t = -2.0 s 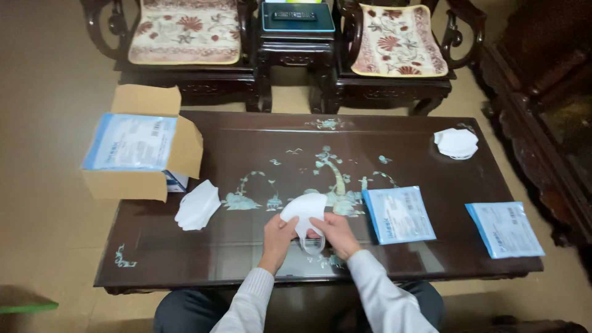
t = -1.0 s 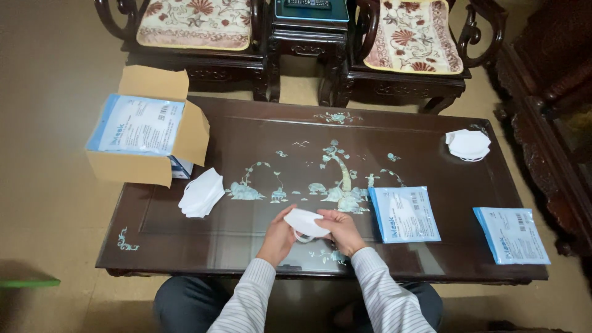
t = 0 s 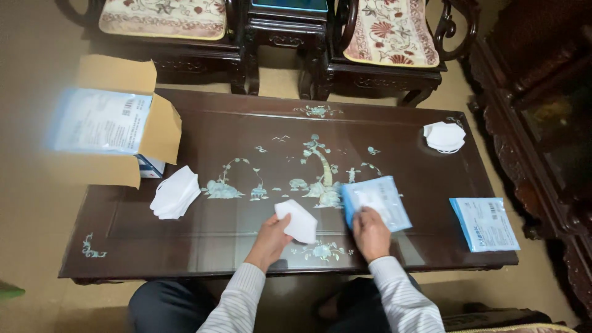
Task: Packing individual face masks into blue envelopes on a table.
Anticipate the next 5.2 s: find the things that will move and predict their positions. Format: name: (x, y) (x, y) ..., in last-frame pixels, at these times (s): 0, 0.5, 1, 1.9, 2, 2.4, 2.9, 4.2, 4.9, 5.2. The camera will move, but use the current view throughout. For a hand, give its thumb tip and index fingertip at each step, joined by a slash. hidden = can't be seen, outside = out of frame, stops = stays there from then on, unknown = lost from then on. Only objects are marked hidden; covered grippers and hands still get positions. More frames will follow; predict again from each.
blue plastic mask envelope: (376, 205) (328, 207) (314, 209) (320, 210) (319, 210) (320, 211) (370, 208) (384, 210) stops
white folded face mask: hidden hidden hidden hidden hidden hidden hidden (218, 188) (286, 203) (288, 204)
left hand: (291, 214)/(292, 214) (303, 220)/(301, 221) (317, 208)/(303, 205) (313, 215)/(304, 225) (310, 216)/(298, 225) (303, 214)/(300, 219) (277, 214)/(276, 209) (202, 200)/(203, 197) (286, 209)/(280, 210) (284, 212)/(282, 213)
right hand: (356, 216)/(358, 215) (319, 221)/(320, 222) (316, 218)/(320, 199) (316, 218)/(323, 199) (316, 219)/(322, 199) (312, 220)/(317, 201) (361, 213)/(368, 197) (373, 206)/(384, 195) (296, 211)/(294, 213) (296, 212)/(294, 214)

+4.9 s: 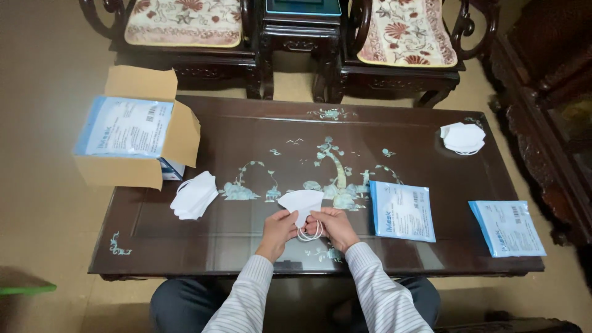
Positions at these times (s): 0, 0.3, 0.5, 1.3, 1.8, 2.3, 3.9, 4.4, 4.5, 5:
blue plastic mask envelope: (402, 211) (402, 211) (402, 211) (402, 211) (404, 210) (343, 208) (331, 210) (325, 201) (330, 201) (375, 203)
white folded face mask: (302, 204) (303, 206) (303, 205) (300, 215) (301, 218) (312, 224) hidden hidden hidden hidden
left hand: (301, 211)/(295, 212) (299, 214)/(297, 215) (299, 216)/(298, 215) (299, 212)/(297, 211) (299, 212)/(297, 211) (313, 220)/(309, 219) (318, 215)/(316, 216) (301, 227)/(302, 233) unknown
right hand: (311, 213)/(309, 215) (311, 214)/(309, 216) (312, 215)/(309, 214) (357, 202)/(360, 198) (379, 213)/(383, 211) (333, 218)/(333, 218) (325, 218)/(331, 199) unknown

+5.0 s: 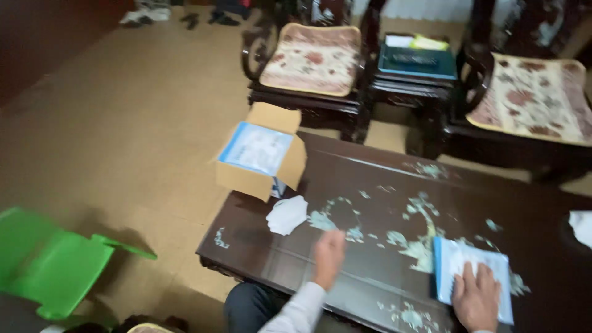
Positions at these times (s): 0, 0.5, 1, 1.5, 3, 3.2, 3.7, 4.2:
blue plastic mask envelope: (473, 277) (475, 273) (475, 273) (475, 273) (475, 272) (457, 267) (412, 261) (408, 259)
white folded face mask: hidden (295, 207) (355, 232) (382, 240) (381, 254) (396, 261) (385, 254) hidden
left hand: (337, 232)/(339, 240) (291, 218)/(279, 203) (347, 232)/(342, 227) (381, 249)/(377, 250) (381, 249)/(378, 248) (396, 254)/(393, 254) (387, 257)/(390, 259) (412, 259)/(401, 258)
right hand: (455, 275)/(464, 262) (459, 273)/(469, 259) (423, 249)/(425, 245) (389, 253)/(389, 255) (443, 270)/(452, 269) (436, 270)/(440, 266) (398, 268)/(400, 264) (412, 264)/(423, 246)

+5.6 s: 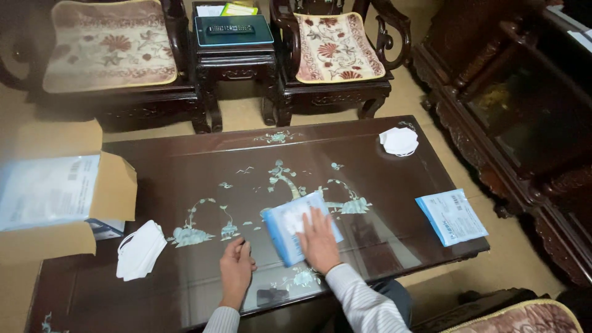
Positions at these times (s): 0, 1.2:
blue plastic mask envelope: (301, 227) (340, 217)
left hand: (246, 245)/(243, 239) (139, 260)/(135, 260)
right hand: (297, 234)/(304, 214) (335, 224)/(340, 208)

